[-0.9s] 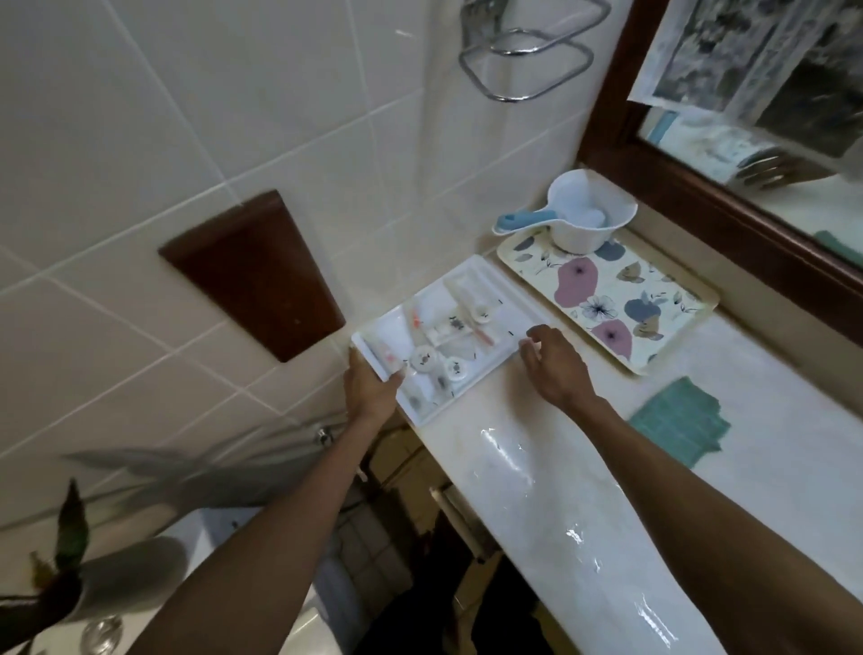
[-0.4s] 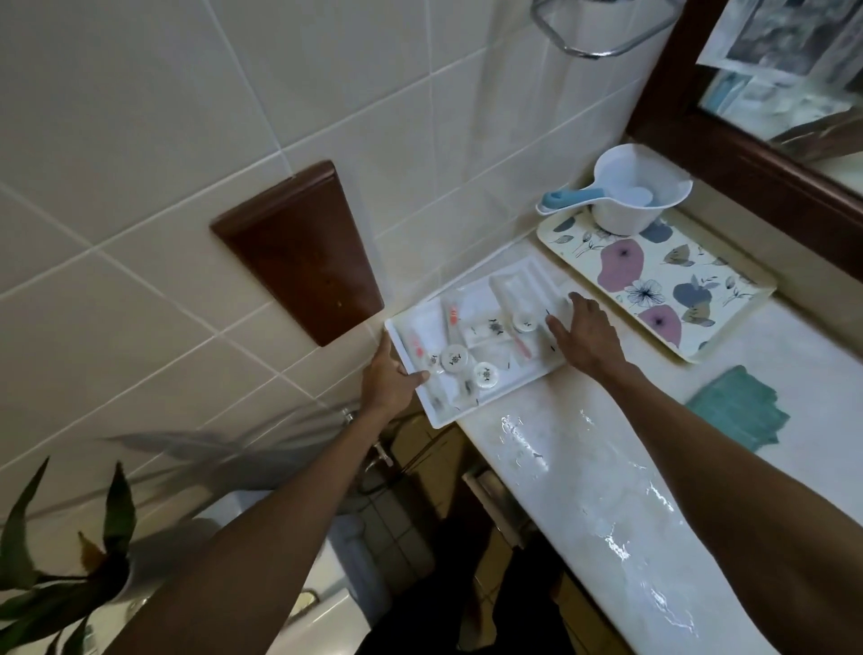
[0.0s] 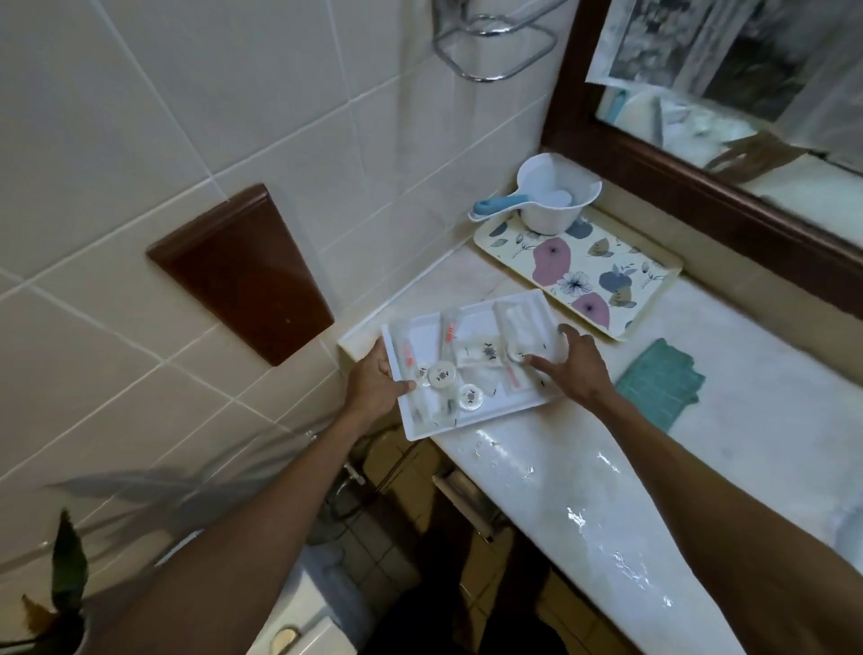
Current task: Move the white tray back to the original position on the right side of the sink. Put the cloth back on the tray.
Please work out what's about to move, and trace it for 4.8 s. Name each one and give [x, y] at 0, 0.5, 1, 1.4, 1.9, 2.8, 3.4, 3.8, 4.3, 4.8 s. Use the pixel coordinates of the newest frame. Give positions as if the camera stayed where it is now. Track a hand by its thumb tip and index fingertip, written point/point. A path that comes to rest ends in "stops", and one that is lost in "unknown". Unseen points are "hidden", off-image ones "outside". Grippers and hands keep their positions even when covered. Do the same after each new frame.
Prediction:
white toiletry tray: [475, 363] [720, 443] outside outside outside outside outside outside outside hidden
left hand: [415, 386]/[400, 344] [627, 428]/[632, 368] outside outside outside outside outside outside outside [779, 471]/[758, 444]
right hand: [524, 358]/[561, 329] [778, 487]/[858, 455] outside outside outside outside outside outside outside outside

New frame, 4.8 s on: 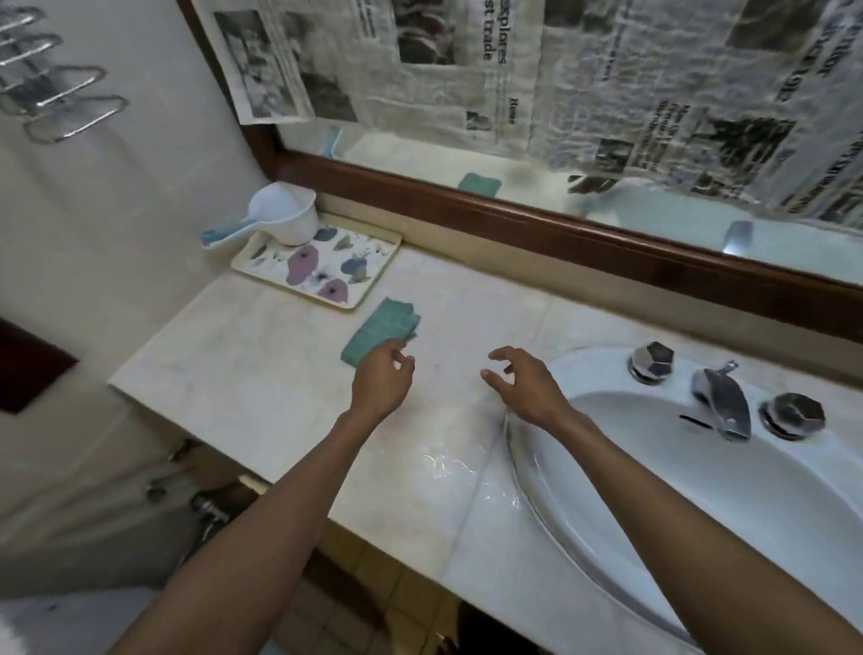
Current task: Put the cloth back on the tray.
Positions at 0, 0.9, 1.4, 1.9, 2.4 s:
folded green cloth: [379, 332] [388, 323] [360, 272] [356, 273] [353, 265]
left hand: [409, 358]/[404, 346] [367, 309]/[374, 296] [347, 256]/[349, 249] [340, 263]/[341, 252] [364, 275]/[367, 263]
right hand: [484, 371]/[491, 358] [437, 307]/[452, 295] [411, 290]/[431, 278] stops

